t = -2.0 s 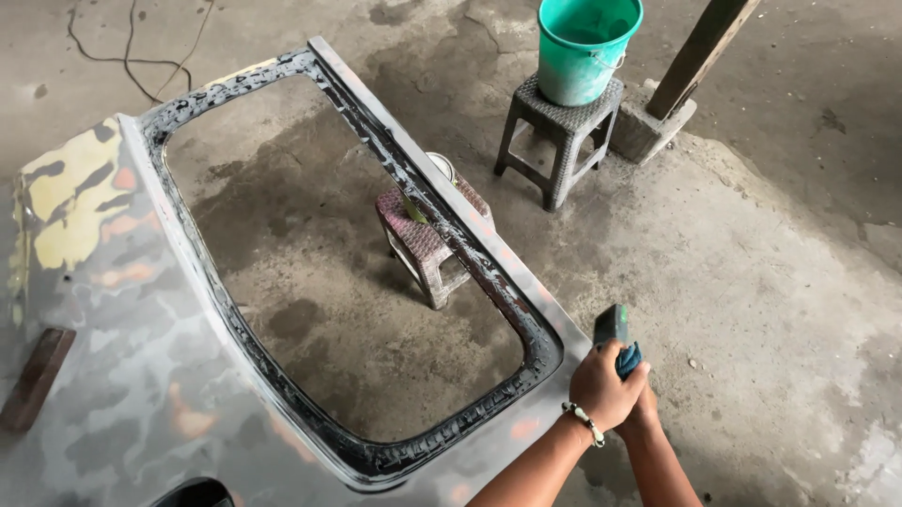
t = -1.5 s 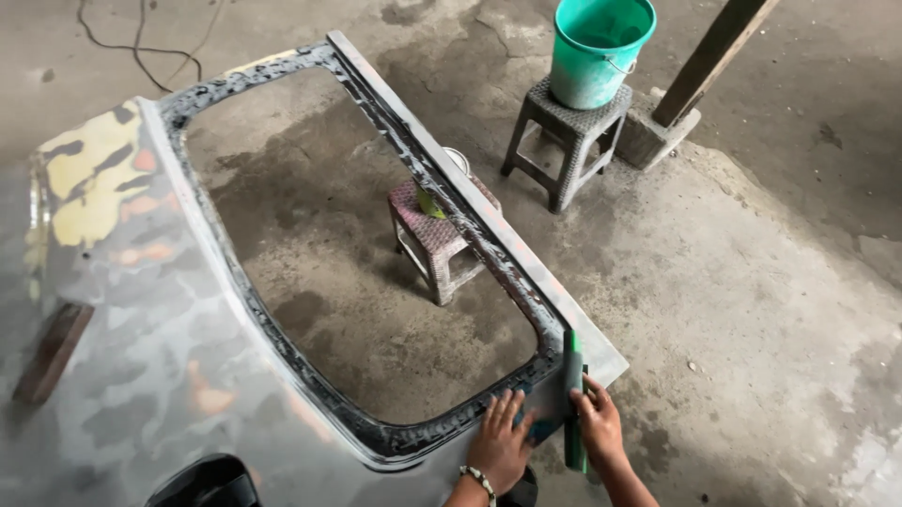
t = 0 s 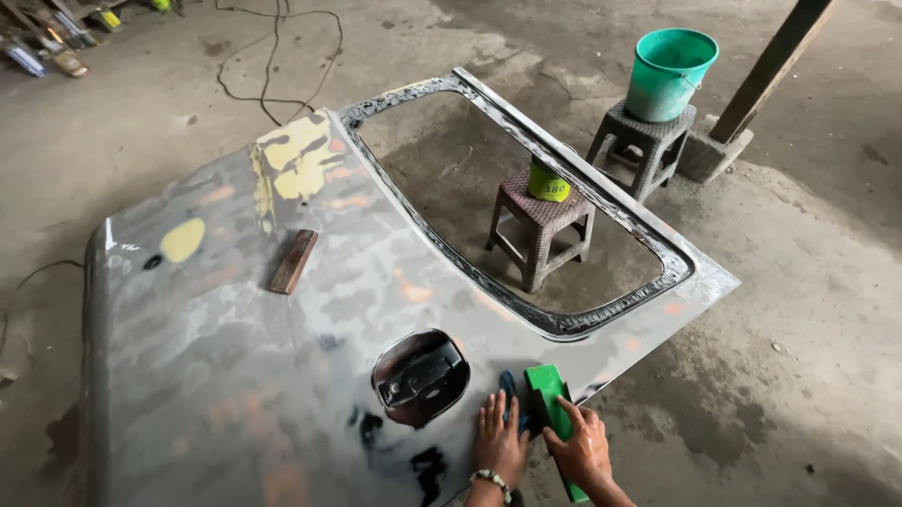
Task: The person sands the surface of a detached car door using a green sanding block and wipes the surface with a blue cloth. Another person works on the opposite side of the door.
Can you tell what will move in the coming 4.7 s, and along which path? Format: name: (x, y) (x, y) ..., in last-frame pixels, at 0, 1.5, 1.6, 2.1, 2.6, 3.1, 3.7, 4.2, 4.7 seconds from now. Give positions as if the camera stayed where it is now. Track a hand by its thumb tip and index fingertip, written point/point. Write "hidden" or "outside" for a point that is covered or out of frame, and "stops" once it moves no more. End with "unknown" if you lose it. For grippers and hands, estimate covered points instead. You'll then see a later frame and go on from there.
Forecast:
green sanding block: (557, 425) (443, 439) (443, 438) (398, 453) (396, 426) (317, 496) outside outside outside
blue cloth: (512, 401) (381, 498) (379, 500) (363, 502) outside outside outside outside outside
left hand: (527, 431)/(512, 394) outside/(376, 485) outside/(372, 487) outside/(353, 481) outside/(227, 506) outside outside outside outside
right hand: (547, 431)/(561, 398) (437, 461)/(438, 421) (435, 462)/(437, 422) (398, 488)/(387, 442) (392, 452)/(390, 411) outside/(307, 480) outside outside outside/(310, 484)

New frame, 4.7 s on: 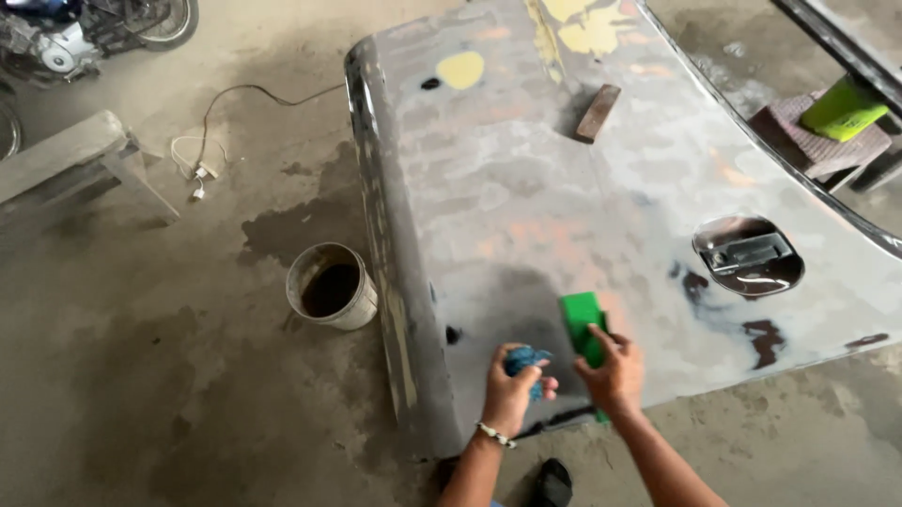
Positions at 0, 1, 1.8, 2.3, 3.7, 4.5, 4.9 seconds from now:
green sanding block: (591, 346) (464, 341) (561, 338) (414, 389) (532, 374) (566, 350) (547, 346)
blue cloth: (526, 366) (510, 338) (455, 312) (440, 329) (486, 371) (493, 384) (494, 379)
left hand: (536, 367)/(527, 344) (522, 333)/(512, 340) (470, 317)/(459, 318) (453, 334)/(444, 325) (500, 373)/(489, 363) (500, 395)/(486, 374) (497, 387)/(488, 372)
right hand: (579, 360)/(593, 326) (456, 340)/(462, 321) (543, 352)/(565, 320) (413, 406)/(420, 381) (519, 393)/(535, 357) (542, 371)/(558, 339) (528, 368)/(543, 333)

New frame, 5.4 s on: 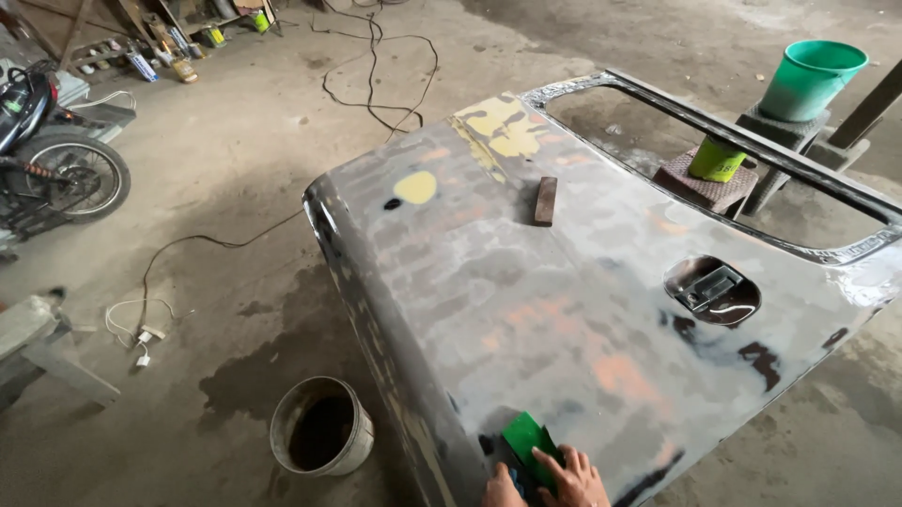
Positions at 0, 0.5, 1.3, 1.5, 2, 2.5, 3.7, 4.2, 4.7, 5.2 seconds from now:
green sanding block: (541, 459) (555, 441) (546, 463) (554, 445) (564, 449) (545, 474) (571, 427) (556, 445) (555, 465) (570, 443)
blue cloth: (514, 480) (516, 475) (514, 474) (517, 471) (513, 475) (512, 471) (513, 466) stops
left hand: (515, 479)/(506, 464) (528, 498)/(508, 472) (521, 494)/(506, 469) (521, 486)/(508, 464) (525, 490)/(505, 463) (517, 483)/(504, 459) (524, 484)/(504, 460) (521, 479)/(505, 456) (520, 476)/(506, 454) (526, 480)/(505, 455)
right hand: (543, 486)/(533, 436) (541, 475)/(545, 430) (543, 496)/(542, 445) (544, 471)/(548, 427) (552, 470)/(559, 426) (543, 500)/(540, 448) (557, 451)/(563, 411) (548, 474)/(550, 431) (553, 494)/(549, 443) (555, 463)/(562, 421)

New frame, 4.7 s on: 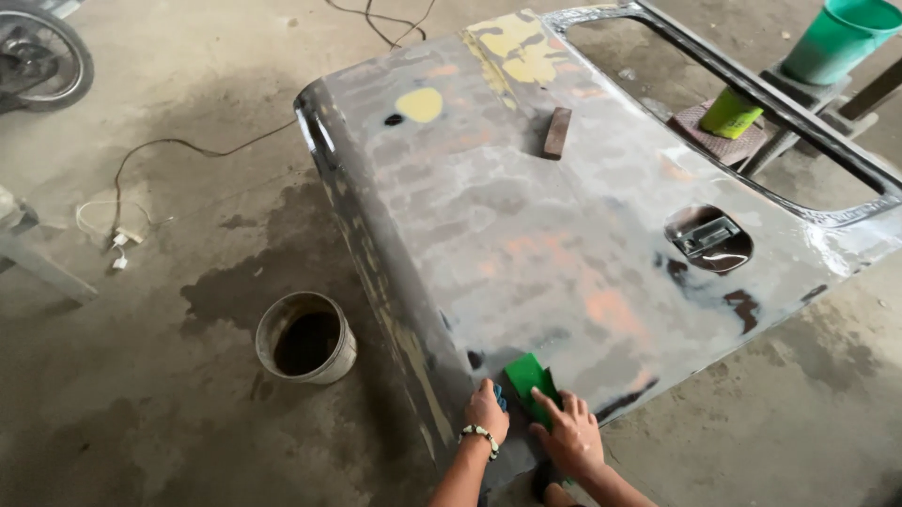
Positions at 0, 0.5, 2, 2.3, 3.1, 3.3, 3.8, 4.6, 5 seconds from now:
green sanding block: (540, 399) (556, 380) (542, 380) (547, 369) (532, 387) (539, 380) (545, 379) (545, 375) (553, 374)
right hand: (535, 423)/(536, 379) (539, 397)/(551, 359) (528, 398)/(537, 361) (531, 390)/(539, 355) (527, 410)/(531, 369) (527, 401)/(532, 362) (529, 397)/(539, 358) (536, 403)/(543, 363) (545, 396)/(552, 357)

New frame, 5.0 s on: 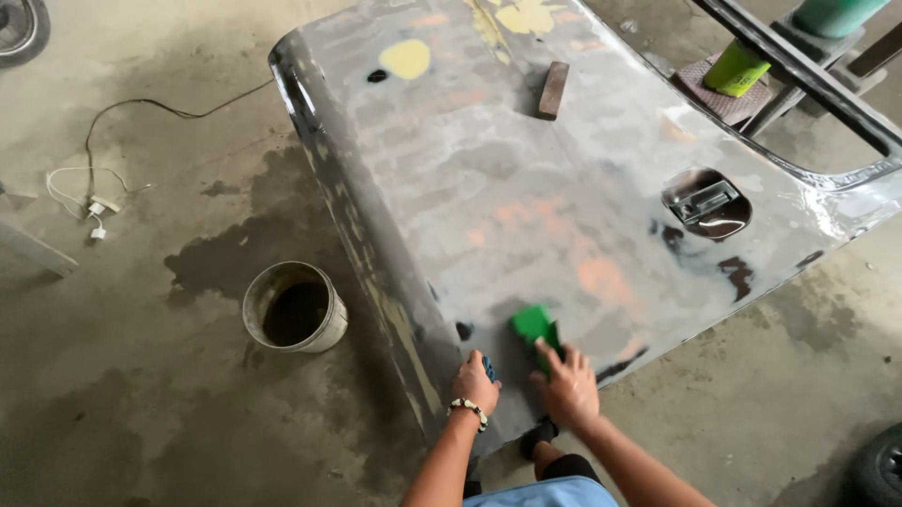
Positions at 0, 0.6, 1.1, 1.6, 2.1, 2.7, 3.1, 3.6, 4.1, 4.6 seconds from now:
green sanding block: (544, 352) (574, 326) (573, 323) (578, 330) (604, 303) (605, 312) (614, 302) (631, 285) (638, 294) (664, 311)
blue cloth: (488, 369) (562, 363) (621, 340) (640, 325) (650, 319) (642, 323) (643, 325) (637, 320) (636, 323) (660, 317)
left hand: (501, 380)/(482, 359) (579, 366)/(557, 356) (640, 340)/(624, 329) (658, 318)/(638, 322) (668, 311)/(650, 314) (659, 312)/(642, 322) (661, 314)/(643, 322) (657, 315)/(638, 321) (654, 323)/(633, 320) (674, 328)/(653, 300)
right hand: (535, 374)/(544, 336) (562, 352)/(566, 313) (569, 347)/(566, 324) (584, 334)/(588, 306) (607, 321)/(601, 291) (613, 340)/(603, 304) (614, 329)/(609, 293) (630, 318)/(629, 279) (638, 324)/(638, 288) (664, 346)/(664, 310)

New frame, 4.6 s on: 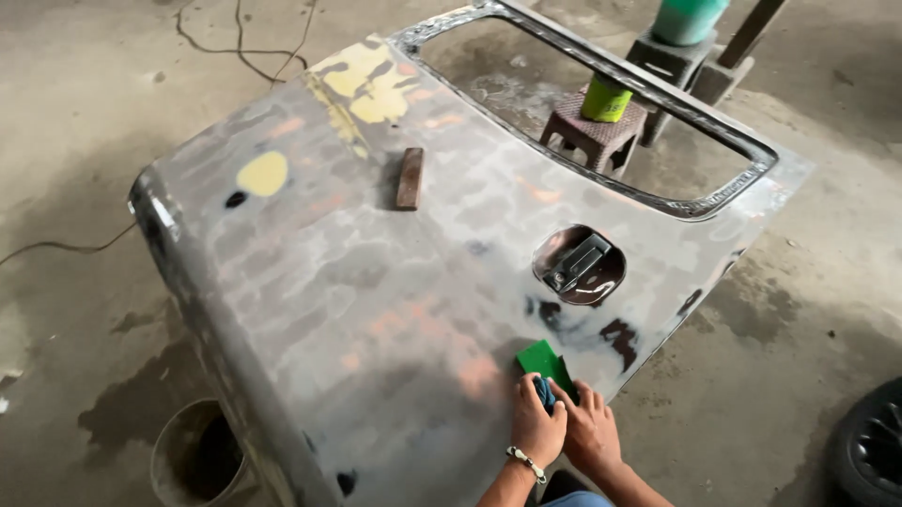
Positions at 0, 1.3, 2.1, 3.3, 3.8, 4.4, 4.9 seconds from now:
green sanding block: (552, 380) (674, 247) (638, 216) (616, 286) (529, 353) (526, 348) (518, 366)
blue cloth: (544, 393) (646, 284) (608, 292) (581, 336) (507, 404) (481, 421) (482, 418)
left hand: (559, 403)/(536, 375) (660, 287)/(647, 276) (622, 289)/(607, 284) (595, 333)/(580, 327) (521, 407)/(505, 394) (494, 417)/(477, 410) (495, 413)/(478, 407)
right hand: (558, 420)/(551, 381) (659, 261)/(674, 238) (622, 237)/(632, 212) (607, 311)/(613, 277) (529, 382)/(526, 342) (519, 374)/(525, 337) (518, 400)/(513, 356)

